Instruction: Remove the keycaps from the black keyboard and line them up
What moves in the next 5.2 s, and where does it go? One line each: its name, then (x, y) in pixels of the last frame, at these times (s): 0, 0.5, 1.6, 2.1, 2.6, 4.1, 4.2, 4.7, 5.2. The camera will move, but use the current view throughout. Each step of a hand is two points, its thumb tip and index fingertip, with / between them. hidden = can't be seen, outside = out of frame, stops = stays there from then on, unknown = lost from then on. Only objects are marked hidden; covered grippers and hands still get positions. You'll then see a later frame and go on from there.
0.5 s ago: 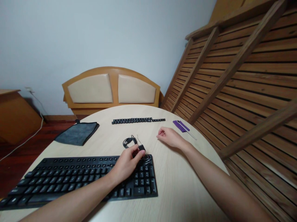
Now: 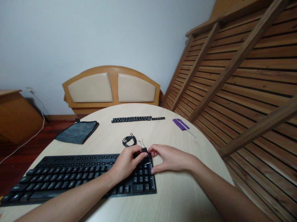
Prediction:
black wire keycap puller: (144, 150) (147, 152) (142, 147) (141, 146) (140, 145) (140, 147) stops
small black keycap: hidden hidden (149, 157) (148, 157) (147, 157) (168, 118) stops
left hand: (147, 153)/(146, 158) (148, 155)/(147, 159) (147, 150)/(145, 155) (145, 149)/(143, 154) stops
right hand: (153, 174)/(149, 156) (153, 165)/(152, 160) (151, 162)/(150, 159) (150, 163)/(147, 152) (148, 161)/(145, 157) (170, 119)/(168, 117) stops

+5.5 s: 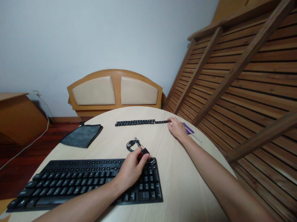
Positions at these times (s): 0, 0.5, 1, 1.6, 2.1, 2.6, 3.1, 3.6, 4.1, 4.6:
black keyboard: (93, 182) (92, 183) (109, 182) (145, 174) (158, 173) (178, 175) (177, 174) (182, 174) stops
black wire keycap puller: (145, 152) (131, 138) (129, 137) (128, 135) (126, 134) (132, 141) (133, 147) (148, 140) (139, 136) (136, 145)
left hand: (149, 154)/(149, 158) (138, 139)/(137, 143) (136, 138)/(135, 142) (133, 137)/(132, 141) (132, 136)/(130, 139) (136, 144)/(132, 150) (133, 154)/(131, 152) (129, 198)/(140, 161) (128, 176)/(134, 150) (130, 168)/(135, 156)
right hand: (170, 123)/(167, 121) (146, 179)/(143, 173) (158, 169)/(159, 170) (155, 190)/(147, 154) (172, 191)/(158, 159) (162, 158)/(162, 152) (130, 152)/(130, 153) (141, 143)/(143, 144) (132, 141)/(134, 142) (130, 148)/(129, 155)

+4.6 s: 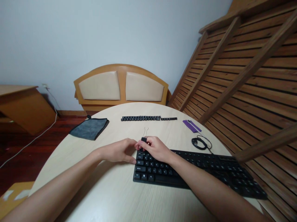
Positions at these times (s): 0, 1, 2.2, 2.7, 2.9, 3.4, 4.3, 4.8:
black wire keycap puller: (144, 140) (143, 141) (142, 149) (143, 146) (144, 146) (146, 144) (151, 136) (150, 137)
wide black keycap: (140, 157) (140, 157) hidden (140, 155) (140, 155) (141, 153) (126, 127) (122, 124)
left hand: (137, 162)/(142, 151) (138, 162)/(142, 152) (139, 162)/(139, 156) (140, 161)/(139, 158) (141, 160)/(139, 159) (142, 160)/(139, 160) (126, 126)/(125, 127) (121, 122)/(121, 123)
right hand: (138, 142)/(137, 149) (138, 143)/(136, 149) (139, 156)/(140, 158) (140, 151)/(140, 156) (140, 152)/(141, 155) (142, 148)/(141, 153) (146, 139)/(147, 144) (146, 140)/(146, 146)

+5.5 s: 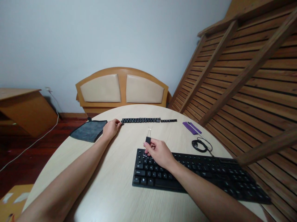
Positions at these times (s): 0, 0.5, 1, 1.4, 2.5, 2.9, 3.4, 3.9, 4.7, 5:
black wire keycap puller: (148, 140) (149, 141) (149, 141) (147, 146) (150, 147) (157, 140) (159, 139) (159, 138) (157, 138) (157, 139)
small black keycap: (145, 161) (145, 161) (145, 161) (145, 161) (146, 157) (150, 149) (150, 149) (150, 150) (151, 148) (135, 124)
left hand: (121, 123)/(120, 124) (122, 125)/(120, 123) (123, 124)/(122, 120) (141, 155)/(142, 151) (143, 159)/(147, 153) (150, 153)/(148, 150) (150, 152)/(149, 146) (150, 152)/(153, 148) (149, 151)/(153, 147) (135, 126)/(136, 122)
right hand: (144, 143)/(145, 149) (145, 143)/(146, 148) (144, 143)/(145, 148) (143, 150)/(147, 155) (146, 150)/(146, 155) (152, 142)/(150, 146) (152, 140)/(151, 145) (153, 139)/(151, 143) (152, 140)/(150, 146) (151, 140)/(149, 145)

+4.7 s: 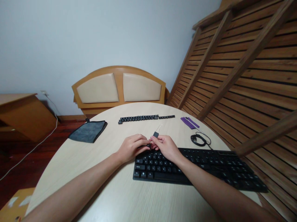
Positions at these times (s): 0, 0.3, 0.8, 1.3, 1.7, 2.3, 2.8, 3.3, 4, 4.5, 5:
black wire keycap puller: (155, 134) (155, 135) (154, 136) (154, 136) (154, 136) (154, 136) (154, 136) (153, 140) (149, 149) (152, 144) (156, 137)
small black keycap: (149, 145) (132, 122) (122, 121) stops
small black keycap: (150, 157) (150, 157) (150, 157) (150, 157) (150, 157) (150, 157) (150, 157) (150, 157) (150, 157) (150, 153) (150, 149)
left hand: (148, 148)/(151, 144) (133, 124)/(133, 120) (127, 121)/(126, 119) (125, 123)/(125, 121) (125, 124)/(124, 121) (123, 123)/(124, 120) (122, 123)/(123, 120) (139, 131)/(139, 129) (141, 157)/(145, 153) (145, 158)/(147, 151) (150, 153)/(147, 150)
right hand: (150, 136)/(148, 143) (149, 136)/(148, 142) (148, 137)/(148, 144) (148, 137)/(147, 145) (148, 137)/(148, 145) (148, 138)/(147, 144) (149, 138)/(147, 144) (147, 143)/(147, 146) (146, 153)/(152, 159) (149, 148)/(154, 155) (150, 139)/(150, 143)

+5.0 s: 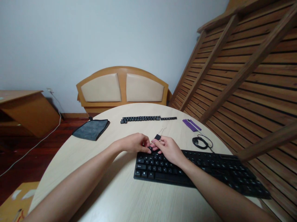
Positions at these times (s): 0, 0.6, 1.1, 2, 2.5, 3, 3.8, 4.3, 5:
black wire keycap puller: (158, 138) (162, 133) (163, 132) (160, 135) (160, 135) (159, 135) (159, 136) (158, 143) (158, 144)
small black keycap: (151, 149) (153, 142) (154, 143) (129, 122) stops
left hand: (151, 154)/(148, 150) (152, 145)/(152, 141) (153, 144)/(157, 143) (130, 123)/(131, 120) (128, 122)/(128, 121) (127, 122)/(129, 120) (131, 123)/(131, 120) (151, 149)/(153, 146) (149, 157)/(152, 149)
right hand: (151, 140)/(151, 143) (155, 134)/(154, 138) (157, 134)/(154, 137) (155, 136)/(152, 139) (154, 136)/(152, 140) (154, 136)/(152, 140) (153, 137)/(151, 141) (154, 147)/(151, 147) (154, 146)/(156, 154)

